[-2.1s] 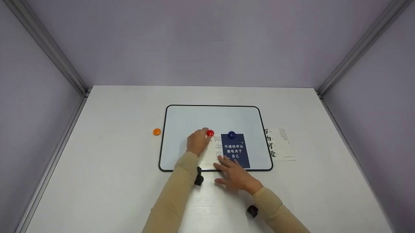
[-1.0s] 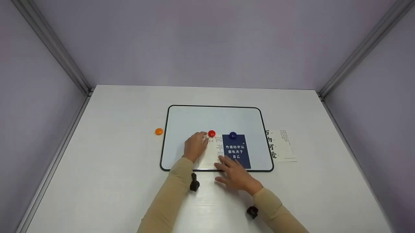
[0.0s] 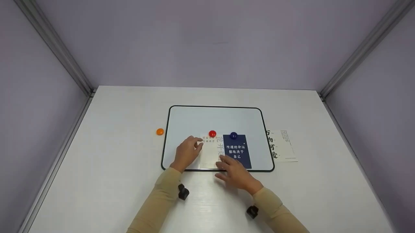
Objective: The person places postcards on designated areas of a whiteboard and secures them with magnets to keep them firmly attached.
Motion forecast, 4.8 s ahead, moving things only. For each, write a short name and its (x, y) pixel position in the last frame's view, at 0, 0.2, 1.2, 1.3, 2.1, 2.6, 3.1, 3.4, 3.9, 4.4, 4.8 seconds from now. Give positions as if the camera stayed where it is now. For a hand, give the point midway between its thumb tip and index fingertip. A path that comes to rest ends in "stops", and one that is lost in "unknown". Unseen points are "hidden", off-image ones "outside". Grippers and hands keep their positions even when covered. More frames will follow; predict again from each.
left hand: (204, 142) (202, 142) (192, 153) (191, 154) (183, 163) (180, 166) (178, 169) stops
right hand: (216, 168) (217, 168) (222, 167) (223, 167) (230, 165) (236, 162) (245, 159) (250, 158) (257, 155) (265, 151) (275, 151)

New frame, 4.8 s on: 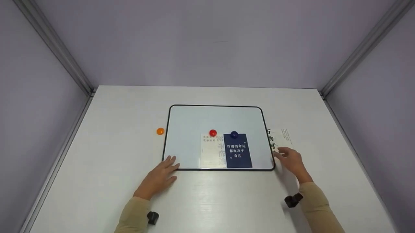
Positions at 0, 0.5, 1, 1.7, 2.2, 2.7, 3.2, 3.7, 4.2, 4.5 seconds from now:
right hand: (275, 150) (287, 150) (294, 151) (292, 154) (290, 155) (291, 154) (295, 153) (298, 152) (297, 148) (295, 146)

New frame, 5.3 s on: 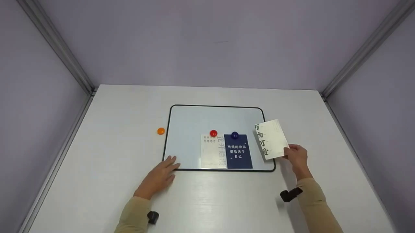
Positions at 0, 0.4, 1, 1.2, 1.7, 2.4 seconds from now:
white postcard with bold black calligraphy: (272, 139) (269, 138) (261, 138) (260, 138) (255, 138) (245, 141)
right hand: (285, 146) (282, 145) (274, 145) (272, 145) (268, 146) (258, 150)

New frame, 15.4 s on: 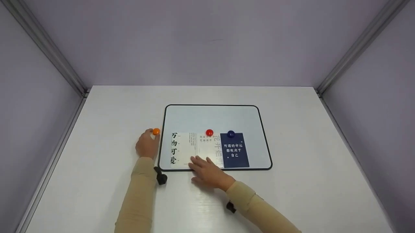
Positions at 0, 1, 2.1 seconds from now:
round orange magnet: (156, 131) (156, 130) (165, 126)
left hand: (157, 131) (158, 130) (166, 126)

